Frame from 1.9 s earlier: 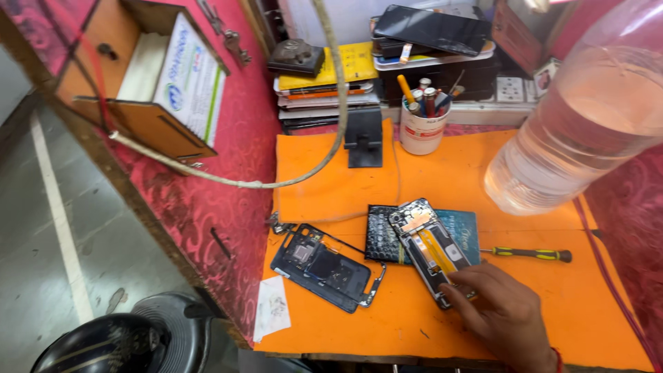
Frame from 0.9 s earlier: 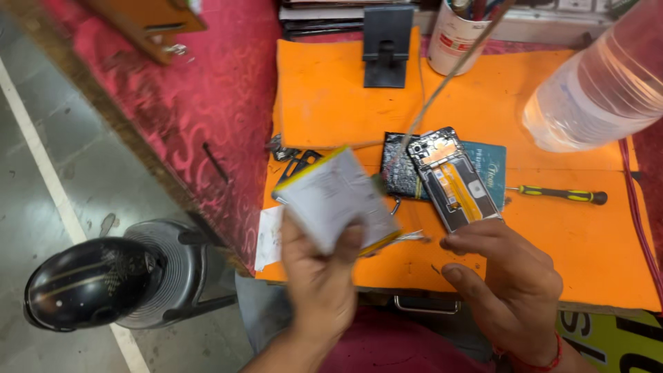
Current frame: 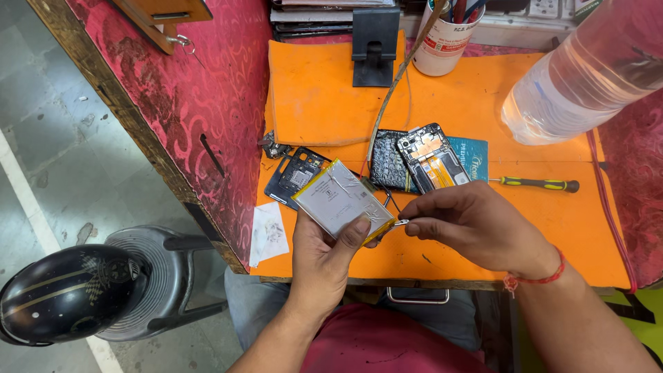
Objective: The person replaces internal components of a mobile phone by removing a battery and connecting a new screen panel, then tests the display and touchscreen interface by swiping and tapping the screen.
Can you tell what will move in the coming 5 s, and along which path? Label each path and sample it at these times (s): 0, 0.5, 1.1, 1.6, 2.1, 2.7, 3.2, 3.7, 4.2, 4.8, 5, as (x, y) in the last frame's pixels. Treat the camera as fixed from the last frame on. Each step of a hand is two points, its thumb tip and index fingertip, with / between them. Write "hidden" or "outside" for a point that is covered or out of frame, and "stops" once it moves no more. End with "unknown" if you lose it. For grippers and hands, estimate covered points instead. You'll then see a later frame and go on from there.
silver phone battery with yellow edges: (343, 203) (335, 201) (317, 189) (318, 193) (318, 194) (296, 189) (311, 197) (461, 253) (490, 202) (500, 203) (492, 211)
opened phone with new screen panel: (437, 172) (437, 172) (437, 172) (437, 172) (437, 172) (437, 172) (437, 172) (437, 172) (437, 172) (444, 176) (440, 191)
grey cable with red and black clip leads: (387, 95) (381, 94) (378, 97) (372, 98) (382, 102) (370, 103) (416, 61) (396, 91) stops
left hand: (362, 220)/(348, 199) (356, 217)/(345, 199) (330, 194)/(326, 176) (332, 199)/(325, 180) (333, 200)/(327, 183) (313, 189)/(306, 177) (319, 201)/(314, 183) (446, 258)/(448, 238) (420, 219)/(404, 199) (442, 195)/(432, 184) (434, 225)/(427, 200)
right hand: (410, 228)/(402, 221) (410, 222)/(404, 216) (375, 215)/(366, 191) (370, 207)/(365, 188) (372, 205)/(367, 199) (364, 182)/(360, 185) (338, 123)/(344, 87) (474, 251)/(456, 212) (501, 197)/(494, 187) (514, 204)/(508, 189) (515, 216)/(504, 196)

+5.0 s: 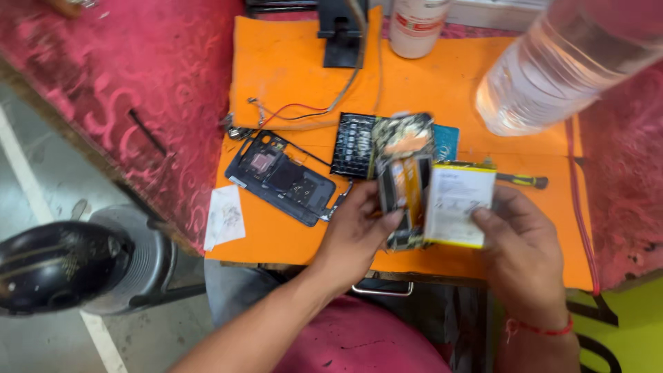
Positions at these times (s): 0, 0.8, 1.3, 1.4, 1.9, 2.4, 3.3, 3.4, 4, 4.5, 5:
silver phone battery with yellow edges: (460, 205) (393, 246) (383, 250) (384, 254) (373, 272) (374, 271) (360, 265) (360, 262) (368, 271) (458, 226) (412, 248)
opened phone with new screen panel: (404, 181) (364, 227) (374, 228) (379, 231) (367, 244) (365, 247) (333, 246) (332, 244) (332, 239) (336, 241) (339, 236)
left hand: (398, 217)/(396, 191) (369, 272)/(382, 240) (368, 266)/(376, 244) (369, 267)/(377, 247) (365, 262)/(373, 247) (367, 265)/(375, 254) (336, 246)/(355, 217) (332, 247)/(354, 215) (316, 226)/(360, 195) (310, 212)/(366, 197) (309, 222)/(358, 205)
right hand: (482, 211)/(473, 189) (411, 260)/(417, 243) (406, 258)/(430, 244) (408, 263)/(424, 234) (404, 262)/(395, 251) (397, 267)/(402, 231) (382, 282)/(382, 241) (389, 269)/(390, 242) (404, 276)/(415, 271) (472, 247)/(481, 228) (427, 257)/(438, 266)

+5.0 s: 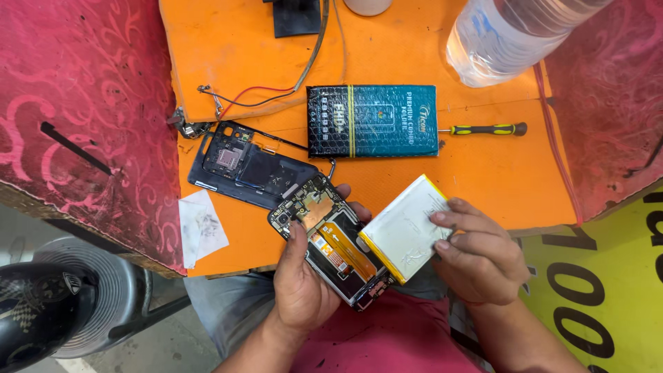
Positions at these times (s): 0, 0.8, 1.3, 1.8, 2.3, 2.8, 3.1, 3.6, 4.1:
silver phone battery with yellow edges: (408, 228) (390, 218) (390, 221) (444, 214) (357, 266) (446, 208) (424, 220) (366, 264) (359, 270)
opened phone with new screen panel: (331, 241) (336, 257) (337, 261) (347, 250) (341, 248) (343, 250) (344, 248) (353, 246) (345, 249)
left hand: (291, 220)/(342, 190) (352, 250)/(333, 210) (356, 259)/(339, 215) (287, 212)/(355, 200) (273, 217)/(347, 199) (265, 208)/(350, 196) (269, 206)/(351, 193) (283, 212)/(360, 194) (359, 249)/(364, 207)
right hand: (425, 235)/(439, 243) (416, 222)/(427, 190) (437, 215)/(433, 191) (440, 234)/(444, 201) (371, 280)/(374, 241) (456, 225)/(473, 196) (434, 239)/(444, 198) (381, 278)/(386, 242) (380, 275)/(385, 238)

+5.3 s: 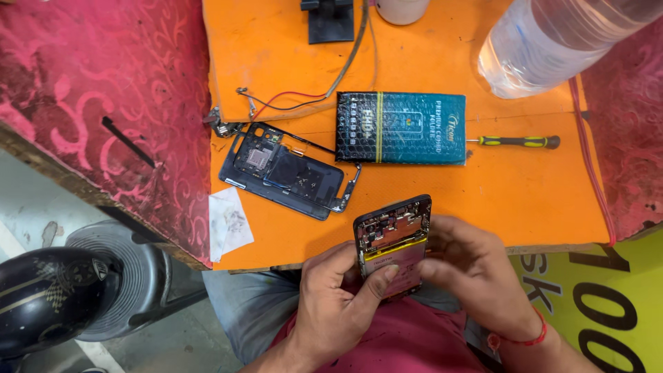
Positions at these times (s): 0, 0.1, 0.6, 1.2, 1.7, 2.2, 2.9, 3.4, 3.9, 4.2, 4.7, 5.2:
silver phone battery with yellow edges: (397, 268) (398, 268) (402, 272) (407, 279) (405, 280) (407, 267) hidden hidden hidden hidden hidden hidden
opened phone with new screen panel: (395, 250) (397, 249) (404, 252) (408, 259) (407, 259) (401, 252) (402, 211) (411, 90) (407, 100) (405, 107) (389, 106) (391, 111)
left hand: (392, 267)/(393, 249) (393, 268)/(392, 252) (399, 271)/(394, 262) (402, 278)/(399, 266) (402, 279)/(401, 262) (366, 268)/(388, 216) (400, 221)/(398, 198) (403, 93)/(391, 69) (398, 99)/(385, 75) (391, 94)/(376, 76) (385, 100)/(377, 80) (386, 104)/(378, 83)
right hand: (423, 260)/(410, 230) (431, 250)/(418, 224) (438, 242)/(426, 224) (438, 246)/(428, 226) (437, 246)/(427, 228) (421, 275)/(403, 247) (429, 218)/(406, 212) (424, 119)/(432, 88) (423, 129)/(433, 97) (432, 110)/(421, 115) (419, 114)/(414, 117) (421, 119)/(415, 120)

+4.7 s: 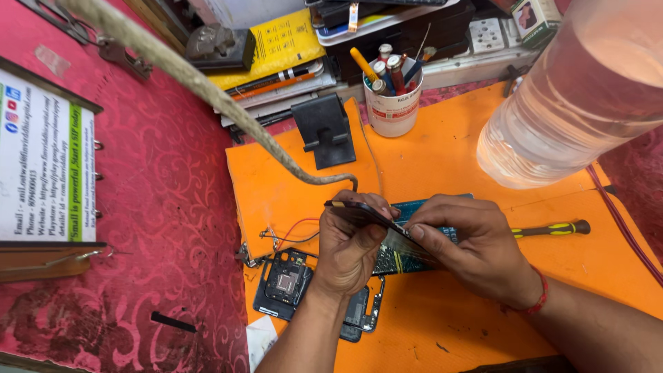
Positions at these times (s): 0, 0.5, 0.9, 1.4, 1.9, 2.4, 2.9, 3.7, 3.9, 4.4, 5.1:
left hand: (379, 233)/(370, 210) (381, 239)/(371, 214) (382, 237)/(372, 215) (381, 239)/(372, 215) (380, 239)/(372, 214) (382, 240)/(374, 216) (384, 238)/(377, 214) (387, 232)/(385, 219) stops

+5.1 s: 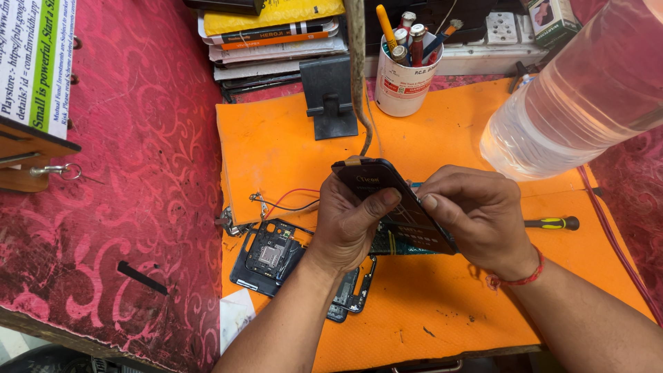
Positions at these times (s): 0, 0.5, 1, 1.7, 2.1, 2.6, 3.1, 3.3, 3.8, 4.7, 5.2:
opened phone with new screen panel: (395, 204) (386, 187) (418, 156) (415, 155) (411, 168) (399, 175) (383, 212) (382, 213) (395, 218) (396, 204) (408, 206)
left hand: (395, 195)/(390, 180) (377, 174)/(376, 149) (374, 174)/(374, 160) (385, 176)/(390, 166) (409, 200)/(419, 183) (397, 207)/(417, 197) (405, 225)/(436, 181) (411, 230)/(437, 181) (419, 237)/(430, 203) (356, 175)/(423, 188) (378, 185)/(435, 201)
right hand: (426, 201)/(421, 199) (417, 207)/(405, 192) (438, 185)/(426, 169) (447, 176)/(425, 166) (447, 188)/(418, 174) (440, 192)/(416, 184) (420, 217)/(394, 210) (426, 214)/(408, 212) (452, 182)/(440, 207) (434, 190)/(413, 185) (439, 186)/(419, 177)

